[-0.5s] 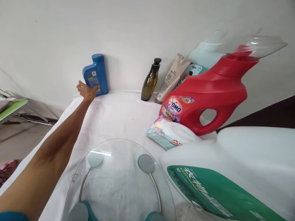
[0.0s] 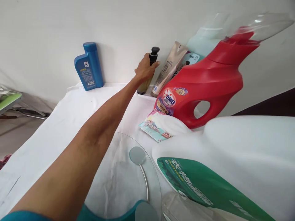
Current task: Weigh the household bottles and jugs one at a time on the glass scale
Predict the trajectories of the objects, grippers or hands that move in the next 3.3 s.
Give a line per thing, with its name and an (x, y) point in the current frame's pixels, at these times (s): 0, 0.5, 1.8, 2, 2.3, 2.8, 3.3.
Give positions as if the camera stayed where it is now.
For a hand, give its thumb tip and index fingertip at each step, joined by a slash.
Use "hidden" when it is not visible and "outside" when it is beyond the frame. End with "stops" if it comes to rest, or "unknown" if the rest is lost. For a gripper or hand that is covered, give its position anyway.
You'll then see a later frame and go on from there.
dark olive pump bottle: (147, 75) (122, 74) (109, 145) (109, 145) (109, 145) (109, 145) (106, 149)
left hand: (159, 61)/(153, 61) (139, 46)/(124, 56) (52, 136)/(72, 136) (60, 132)/(74, 136) (70, 136)/(78, 140) (71, 139)/(79, 143) outside/(88, 161)

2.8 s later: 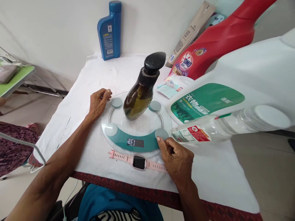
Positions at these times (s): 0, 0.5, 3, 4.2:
dark olive pump bottle: (141, 92) (139, 94) (125, 37) (125, 37)
pack of wet wipes: (173, 87) (173, 87) (179, 86) (153, 79)
left hand: (111, 89)/(112, 96) (146, 113)/(137, 89) (173, 95)/(185, 76) (147, 84)/(147, 70)
right hand: (158, 138)/(167, 154) (159, 138)/(166, 154) (160, 139)/(164, 152) (164, 140)/(164, 152)

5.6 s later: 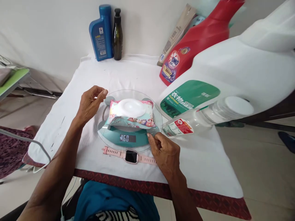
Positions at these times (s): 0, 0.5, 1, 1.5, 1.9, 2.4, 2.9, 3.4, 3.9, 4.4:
pack of wet wipes: (131, 114) (131, 114) (131, 114) (132, 114) (134, 114) (96, 69) (100, 60) (98, 58) stops
clear bottle with white cap: (201, 120) (201, 120) (201, 120) (201, 120) (201, 120) (201, 120) (201, 120) (201, 120) (211, 117) (210, 93)
left hand: (108, 89)/(106, 96) (99, 88)/(100, 96) (99, 89)/(99, 96) (129, 113)/(119, 91) (130, 122)/(127, 104) (97, 72)/(88, 72) (96, 65)/(91, 55) (115, 56)/(103, 42) (215, 140)/(200, 112) (209, 116)/(206, 92)

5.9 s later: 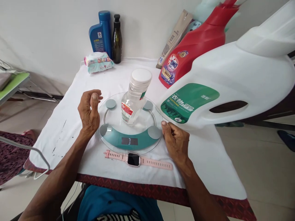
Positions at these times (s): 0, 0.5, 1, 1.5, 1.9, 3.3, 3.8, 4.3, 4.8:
clear bottle with white cap: (135, 98) (135, 98) (135, 98) (135, 98) (127, 91) (125, 38) stops
large white detergent jug: (228, 80) (228, 80) (228, 80) (228, 80) (228, 80) (228, 80) (213, 86) (229, 75) (259, 24)
left hand: (95, 94)/(102, 94) (96, 94)/(102, 95) (101, 95)/(105, 96) (137, 117)/(127, 106) (133, 105)/(123, 101) (151, 63)/(144, 61) outside/(250, 120) outside/(258, 110) unknown

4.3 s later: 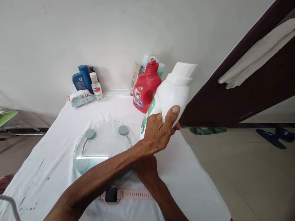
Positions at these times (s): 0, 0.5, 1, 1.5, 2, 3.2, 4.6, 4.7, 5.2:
large white detergent jug: (167, 104) (156, 84) (99, 114) (103, 110) (103, 110) (103, 110) (22, 92) (33, 98) (67, 99)
left hand: (177, 104)/(177, 132) (143, 95)/(154, 138) (65, 133)/(86, 153) (53, 134)/(75, 151) (79, 135)/(83, 133) unknown
right hand: (133, 153)/(133, 158) (132, 150)/(134, 159) (129, 149)/(137, 160) (130, 147)/(139, 159) (129, 146)/(140, 158) (129, 147)/(140, 158) (128, 148)/(139, 158) (128, 148)/(139, 158) (129, 146)/(140, 157)

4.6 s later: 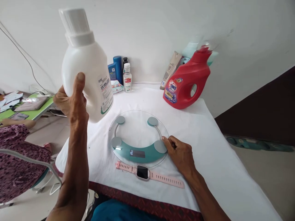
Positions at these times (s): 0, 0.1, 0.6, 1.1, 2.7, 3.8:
large white detergent jug: (87, 74) (88, 81) (106, 86) (111, 82) stops
red OMO detergent jug: (187, 81) (187, 81) (187, 81) (187, 81) (153, 106) (161, 106)
left hand: (83, 71)/(77, 96) (80, 73)/(79, 94) (99, 79)/(99, 93) (109, 95)/(100, 96) (116, 112)/(117, 120) (117, 119)/(122, 118)
right hand: (162, 137)/(173, 149) (162, 137)/(173, 149) (164, 135)/(174, 148) (186, 116)/(193, 125) (160, 96)/(174, 115) (180, 125)/(177, 140)

